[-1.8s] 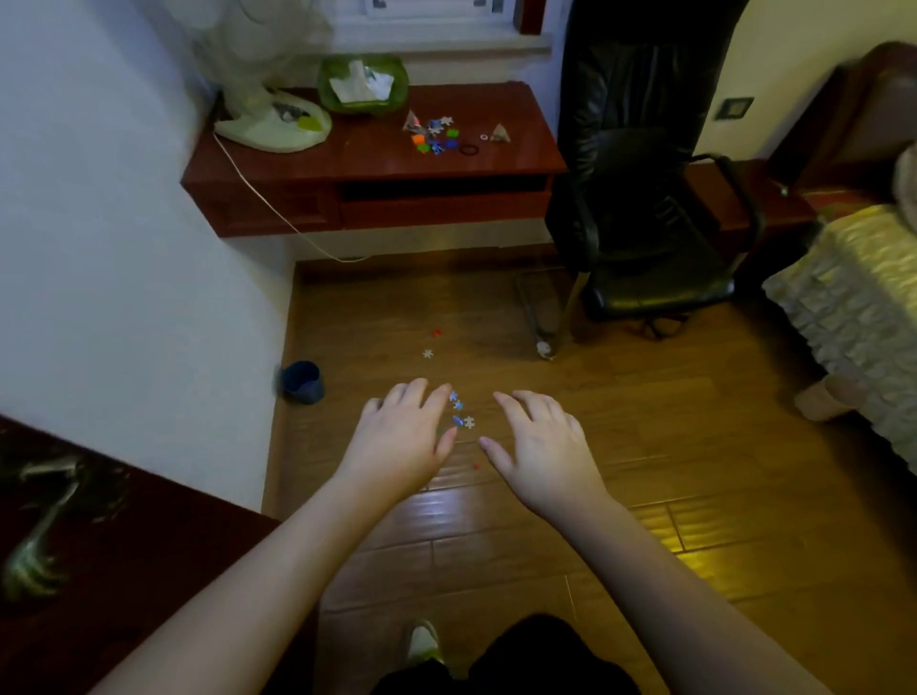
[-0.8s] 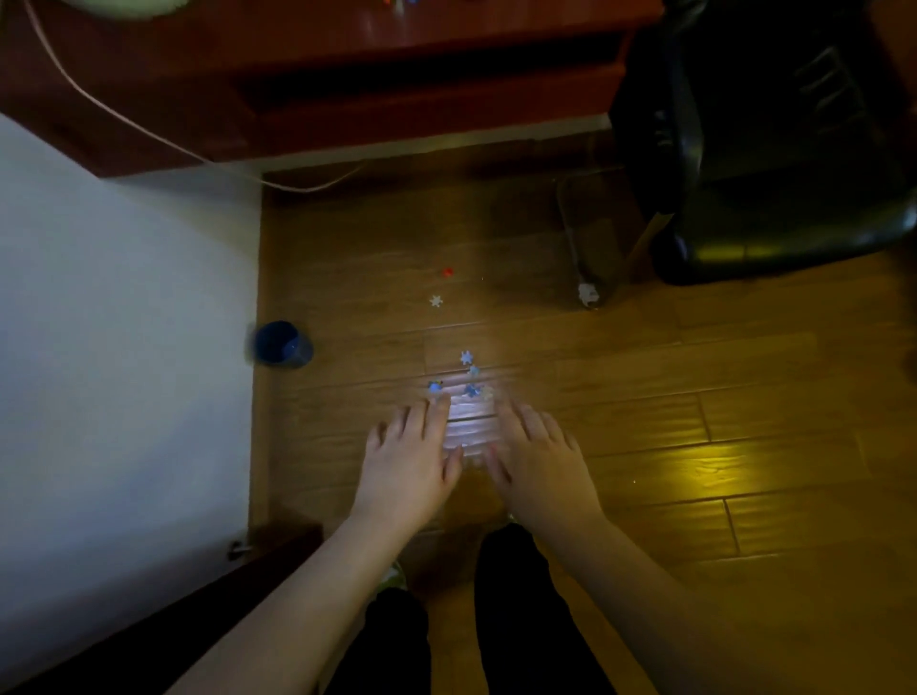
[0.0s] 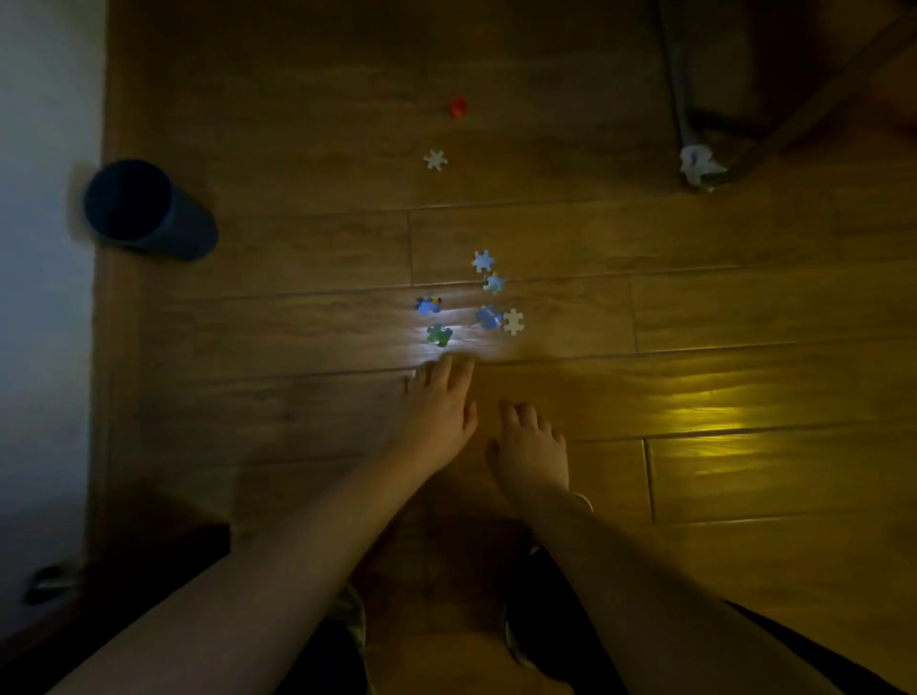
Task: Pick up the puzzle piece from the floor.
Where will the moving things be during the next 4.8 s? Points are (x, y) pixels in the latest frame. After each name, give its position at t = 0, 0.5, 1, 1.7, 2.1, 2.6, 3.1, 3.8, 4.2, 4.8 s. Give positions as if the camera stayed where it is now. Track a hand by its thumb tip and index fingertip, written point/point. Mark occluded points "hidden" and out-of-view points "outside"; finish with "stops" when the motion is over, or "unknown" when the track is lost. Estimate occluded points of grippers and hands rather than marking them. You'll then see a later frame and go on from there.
green puzzle piece: (438, 334) (438, 334) (438, 334) (442, 338) (442, 342) (428, 316) (431, 305) (466, 322) hidden hidden
cream puzzle piece: (514, 322) (514, 322) (514, 322) (514, 322) (510, 327) (509, 349) (507, 359) (475, 333) (471, 325) (438, 322)
left hand: (474, 399)/(471, 350) (458, 391)/(460, 351) (435, 345)/(449, 315) (439, 344)/(444, 310) (438, 340)/(441, 331) (426, 310)/(426, 296) (432, 315)/(423, 299) (464, 337)/(473, 330) (475, 336)/(484, 328) (438, 312)/(447, 312)
right hand: (492, 437)/(505, 397) (504, 407)/(522, 380) (491, 378)/(494, 366) (509, 325)/(523, 306) (506, 336)/(521, 317) (497, 356)/(518, 343) (498, 368)/(516, 350) (485, 320)/(487, 321) (495, 308)/(493, 303) (490, 322)/(499, 316)

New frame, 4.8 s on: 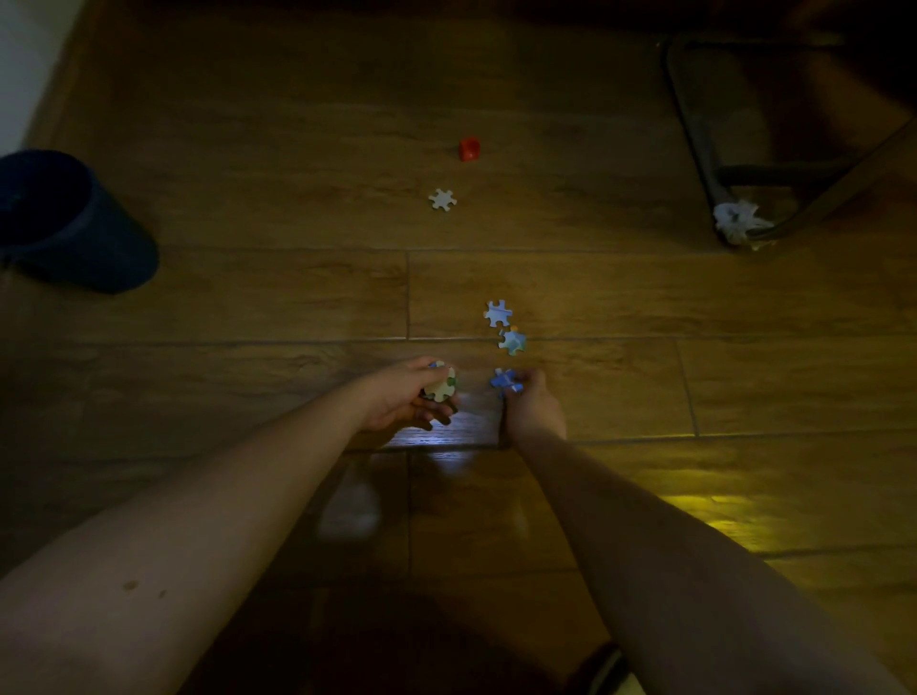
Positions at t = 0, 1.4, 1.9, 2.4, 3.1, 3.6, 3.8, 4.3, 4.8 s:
blue puzzle piece: (504, 381) (497, 398) (478, 407) (451, 390) (482, 366) (465, 322) (443, 283) (430, 279) (430, 325)
left hand: (443, 370)/(453, 372) (439, 370)/(448, 379) (441, 372)/(448, 383) (442, 352)/(459, 389) (498, 337)/(499, 346) (500, 283)/(502, 315) (468, 215)/(486, 289) (435, 247)/(461, 275) (426, 296)/(452, 315)
right hand: (510, 387)/(519, 380) (512, 402)/(517, 394) (492, 411)/(496, 410) (466, 399)/(467, 399) (524, 377)/(509, 373) (501, 315)/(496, 347) (528, 276)/(522, 292) (505, 335)/(515, 337) (502, 351)/(515, 331)

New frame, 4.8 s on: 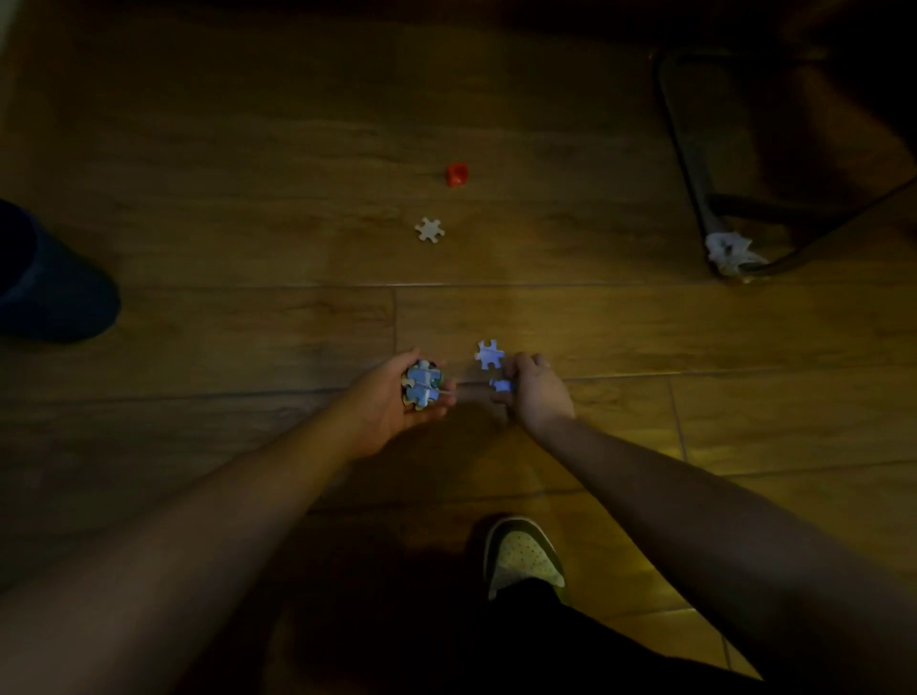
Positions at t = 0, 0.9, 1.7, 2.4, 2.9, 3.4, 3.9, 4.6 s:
blue-green puzzle piece: (502, 385) (419, 395) (405, 378) hidden hidden hidden hidden hidden
pale blue puzzle piece: (489, 354) (485, 355) (452, 358) (402, 352) (377, 304) (349, 267) (357, 289) (353, 299)
cream puzzle piece: (430, 229) (430, 229) (430, 229) (430, 229) (430, 229) (430, 229) (412, 239) (372, 239)
left hand: (417, 353)/(444, 370) (405, 346)/(435, 379) (387, 339)/(416, 359) (399, 326)/(414, 338) (390, 304)/(397, 289) (321, 231)/(361, 237) (331, 255)/(370, 266) (322, 265)/(362, 273)
right hand: (495, 396)/(508, 374) (481, 356)/(485, 343) (457, 343)/(462, 342) (468, 315)/(462, 326) (458, 268)/(453, 263) (426, 245)/(440, 218) (428, 247)/(433, 232) (384, 231)/(387, 233)

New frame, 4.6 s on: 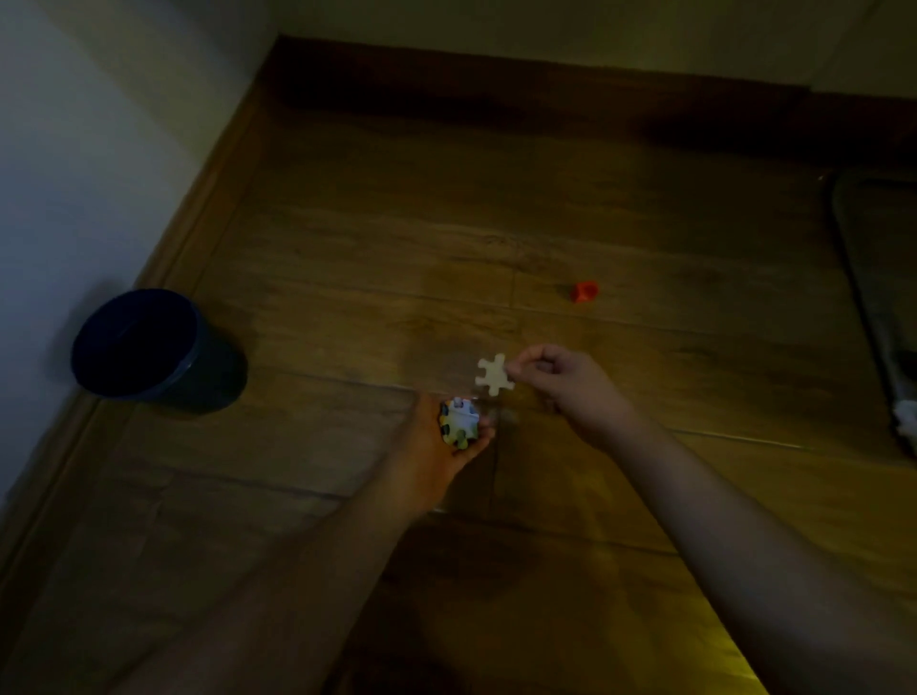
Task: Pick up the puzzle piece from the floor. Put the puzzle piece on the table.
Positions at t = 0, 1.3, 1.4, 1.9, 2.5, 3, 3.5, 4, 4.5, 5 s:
cream puzzle piece: (494, 374) (473, 391) (470, 385) hidden hidden hidden hidden hidden hidden hidden
red toy block: (585, 291) (579, 328) (579, 334) (586, 381) (613, 521) outside hidden hidden hidden hidden
small red toy block: hidden hidden hidden (599, 414) (691, 538) outside hidden hidden hidden hidden
left hand: (438, 389)/(476, 401) (482, 375)/(493, 370) (480, 373)/(489, 365) (450, 407)/(458, 393) (519, 487)/(537, 461) outside unknown
right hand: (509, 368)/(511, 368) (580, 328)/(578, 339) (573, 337)/(560, 348) (580, 392)/(572, 371) (609, 502)/(601, 510) (884, 672)/outside unknown

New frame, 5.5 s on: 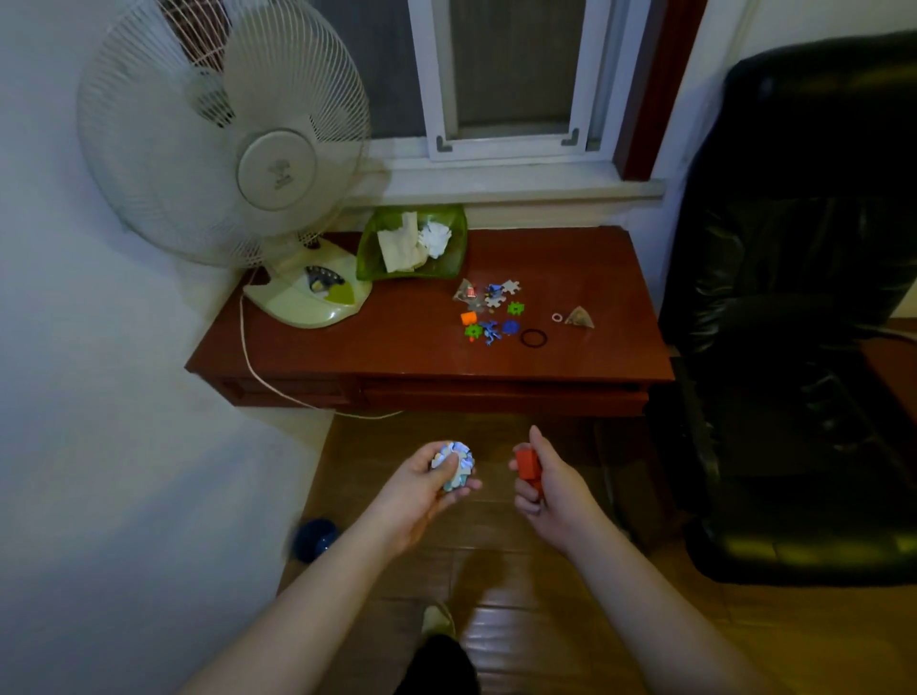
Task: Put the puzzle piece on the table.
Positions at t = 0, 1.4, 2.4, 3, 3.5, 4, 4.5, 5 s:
red toy block: (527, 460) (527, 323) hidden (516, 267) (504, 276) (507, 282) stops
white puzzle piece: (512, 287) (512, 287) (512, 285) (492, 279) (470, 299) (467, 295) hidden hidden
dark blue puzzle piece: (494, 289) (494, 289) (494, 289) (494, 289) (494, 289) (493, 278) (469, 312) (453, 313)
left hand: (455, 456)/(465, 447) (443, 335)/(439, 334) (464, 301)/(467, 302) (474, 270)/(487, 276) (467, 291)/(472, 294) (464, 287)/(468, 288) (469, 293)/(475, 303) (442, 296)/(457, 304)
right hand: (530, 431)/(510, 451) (523, 307)/(519, 318) (518, 282)/(521, 280) (500, 274)/(503, 276) (490, 279)/(497, 275) (495, 274)/(502, 274) (498, 294)/(498, 287) (499, 296)/(504, 290)

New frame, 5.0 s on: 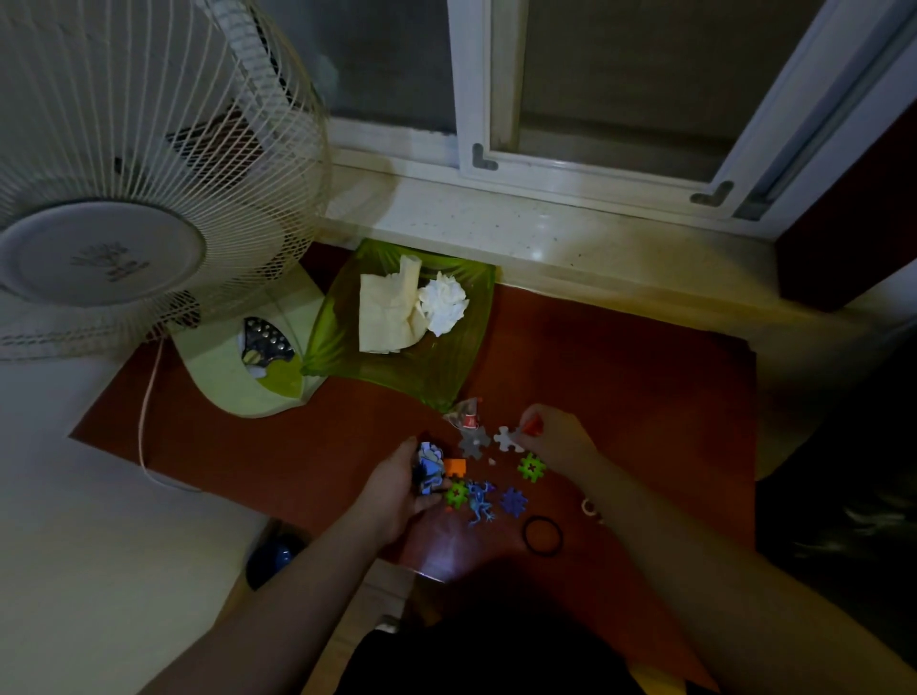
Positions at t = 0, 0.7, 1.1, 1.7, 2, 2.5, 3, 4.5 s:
red toy block: (532, 424) (510, 418) (496, 431) (525, 425) (516, 437) (511, 437) (500, 435) (493, 442)
white puzzle piece: (507, 438) (440, 461) (425, 466) (412, 469) (432, 459) hidden hidden hidden
gray puzzle piece: (474, 443) (474, 443) (474, 443) (495, 433) (484, 441) (429, 472) (404, 479) (379, 468)
left hand: (418, 438)/(440, 451) (430, 431)/(462, 447) (414, 435)/(444, 447) (423, 461)/(430, 455) (442, 451)/(443, 444) (418, 447)/(438, 451) (394, 456)/(414, 459) (376, 446)/(391, 453)
right hand: (512, 437)/(523, 430) (480, 419)/(490, 419) (477, 449)/(485, 424) (501, 441)/(514, 437) (486, 457)/(498, 450) (491, 450)/(499, 439) (485, 442)/(494, 436) (464, 457)/(493, 446)

